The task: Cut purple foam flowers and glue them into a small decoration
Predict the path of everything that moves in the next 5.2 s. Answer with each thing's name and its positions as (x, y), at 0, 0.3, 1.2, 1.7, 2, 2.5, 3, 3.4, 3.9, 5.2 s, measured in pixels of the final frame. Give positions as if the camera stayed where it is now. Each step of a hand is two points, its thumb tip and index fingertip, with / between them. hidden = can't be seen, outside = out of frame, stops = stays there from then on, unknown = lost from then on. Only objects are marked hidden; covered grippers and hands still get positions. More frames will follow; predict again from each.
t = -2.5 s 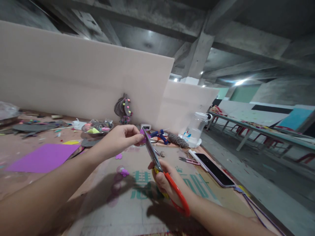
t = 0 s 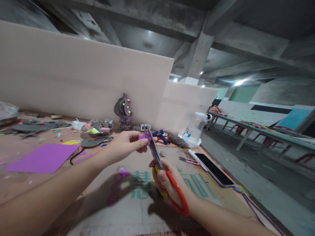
scissors with red and yellow handles: (160, 168) (160, 168) (160, 167) (159, 162) (159, 159) (156, 157) (167, 162) (167, 164) (165, 164) (164, 165)
purple foam flower: (145, 138) (144, 138) (143, 136) (140, 136) (141, 140) (141, 141) (149, 144) (147, 150) (146, 148) (144, 144)
left hand: (150, 139)/(148, 148) (148, 138)/(147, 146) (146, 136)/(143, 142) (144, 135)/(139, 141) (144, 140)/(141, 145) (143, 141)/(140, 147) (151, 146)/(149, 152) (149, 150)/(145, 158) (145, 148)/(142, 155) (147, 144)/(144, 153)

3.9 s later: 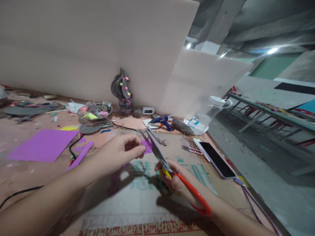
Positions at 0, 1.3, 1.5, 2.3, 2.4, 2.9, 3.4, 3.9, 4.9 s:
left hand: (145, 147)/(142, 153) (148, 143)/(144, 152) (147, 144)/(144, 151) (148, 145)/(144, 153) (147, 144)/(144, 153) (145, 142)/(141, 151) (145, 142)/(139, 151) (145, 141)/(139, 150) (150, 147)/(150, 160)
right hand: (174, 179)/(158, 173) (173, 178)/(158, 174) (178, 182)/(157, 174) (176, 182)/(157, 175) (176, 182)/(157, 175) (172, 183)/(157, 176) (168, 183)/(158, 178) (169, 183)/(158, 177) (175, 185)/(157, 176)

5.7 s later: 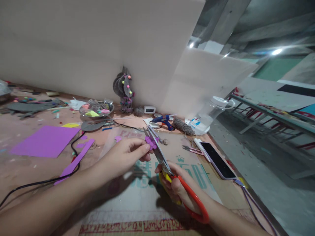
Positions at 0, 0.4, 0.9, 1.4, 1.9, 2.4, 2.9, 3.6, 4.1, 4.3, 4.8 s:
scissors with red and yellow handles: (168, 170) (167, 170) (167, 169) (167, 168) (167, 169) (167, 168) (167, 167) (166, 168) (168, 151) (167, 150) (166, 148)
purple foam flower: (151, 143) (150, 143) (148, 143) (147, 142) (145, 142) (144, 141) (143, 138) (140, 137) (123, 143) (118, 145) (118, 145)
purple foam offcut: hidden hidden hidden hidden hidden hidden (148, 128) (146, 146) (144, 156) (144, 158) hidden
left hand: (151, 145)/(150, 158) (149, 145)/(148, 155) (147, 143)/(146, 153) (144, 144)/(143, 152) (144, 142)/(142, 150) (142, 139)/(141, 147) (141, 138)/(140, 143) (140, 133)/(139, 139) (127, 145)/(130, 139) (143, 160)/(151, 154) (161, 186)/(169, 172)
right hand: (175, 180)/(157, 173) (175, 181)/(157, 173) (174, 181)/(159, 173) (173, 181)/(159, 172) (172, 181)/(159, 172) (171, 180)/(158, 172) (171, 180)/(159, 172) (164, 179)/(157, 172) (166, 157)/(168, 147) (164, 155)/(167, 145) (165, 153)/(167, 143)

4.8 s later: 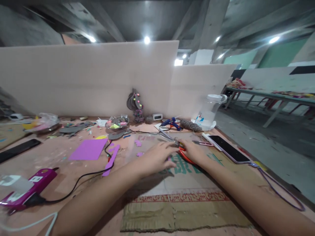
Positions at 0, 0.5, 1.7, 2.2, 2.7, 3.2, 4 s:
lilac pen: (167, 133) (167, 133) (167, 133) (167, 133) (167, 133) (164, 130) (175, 141)
purple foam flower: (139, 154) (139, 154) (139, 154) (139, 154) (141, 152) (150, 156) (166, 162)
left hand: (177, 167)/(181, 157) (207, 190)/(215, 179) (138, 144)/(135, 145) (140, 139)/(138, 142) (140, 155)/(142, 153) (140, 152)/(139, 153) (166, 167)/(166, 165)
right hand: (177, 149)/(177, 141) (177, 149)/(178, 140) (177, 149)/(177, 141) (177, 150)/(178, 142) (184, 149)/(180, 145) (166, 135)/(165, 132) (176, 137)/(175, 147)

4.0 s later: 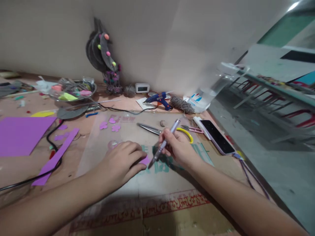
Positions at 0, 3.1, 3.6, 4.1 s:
lilac pen: (164, 144) (170, 149) (171, 150) (176, 142)
right hand: (165, 128)/(161, 140) (146, 152)/(155, 155) (147, 149)/(154, 153) (150, 138)/(158, 145)

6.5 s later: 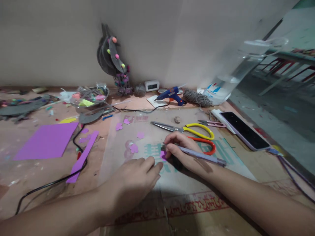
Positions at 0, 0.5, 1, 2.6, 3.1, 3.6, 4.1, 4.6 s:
lilac pen: (198, 155) (194, 146) (192, 148) (194, 141) (193, 141) (190, 142) (205, 140) (187, 138)
purple foam flower: (163, 155) (164, 155) (165, 156) (164, 156) (157, 157) (149, 158) (150, 158) (147, 157)
left hand: (155, 175)/(161, 166) (153, 173)/(160, 163) (150, 174)/(159, 164) (152, 174)/(160, 163) (148, 156)/(159, 151) (147, 160)/(145, 158) (148, 157)/(151, 156) (147, 157)/(154, 159)
right hand: (166, 144)/(166, 145) (165, 144)/(177, 149) (165, 145)/(174, 150) (166, 139)/(177, 145) (167, 139)/(174, 144) (168, 139)/(175, 144) (185, 121)/(178, 121) (180, 125)/(178, 126)

